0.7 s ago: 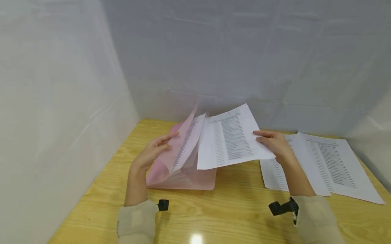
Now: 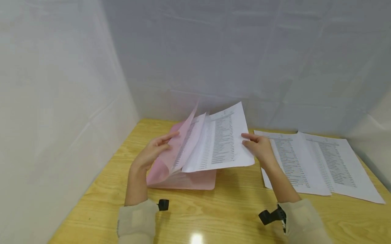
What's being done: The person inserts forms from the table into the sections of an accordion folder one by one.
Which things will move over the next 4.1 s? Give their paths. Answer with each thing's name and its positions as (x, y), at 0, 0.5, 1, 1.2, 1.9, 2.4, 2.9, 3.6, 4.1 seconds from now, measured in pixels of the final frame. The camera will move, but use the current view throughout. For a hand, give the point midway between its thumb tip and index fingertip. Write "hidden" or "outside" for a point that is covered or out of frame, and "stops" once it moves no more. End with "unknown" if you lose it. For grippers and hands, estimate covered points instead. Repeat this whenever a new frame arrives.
white printed form: (221, 141) (215, 142) (209, 144) (207, 145) (202, 147) (198, 149) stops
right hand: (237, 137) (228, 139) (219, 141) (216, 141) (206, 142) (198, 146) (196, 148) (206, 144) (243, 142)

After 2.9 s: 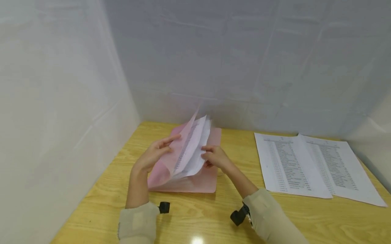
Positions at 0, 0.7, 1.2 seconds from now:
right hand: (196, 151) (207, 147) (243, 144)

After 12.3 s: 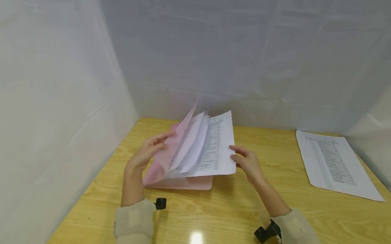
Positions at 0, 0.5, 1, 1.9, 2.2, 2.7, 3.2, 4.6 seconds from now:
white printed form: (213, 146) (209, 147) (206, 149) (200, 152) (199, 153) stops
right hand: (224, 150) (217, 150) (211, 151) (200, 153) (197, 154) (195, 154) (196, 153) (261, 149)

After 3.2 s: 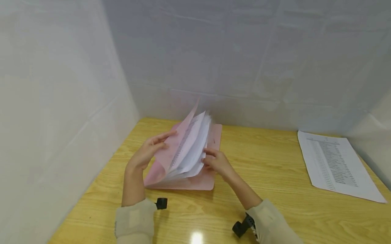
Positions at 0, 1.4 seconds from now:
right hand: (197, 153) (262, 149)

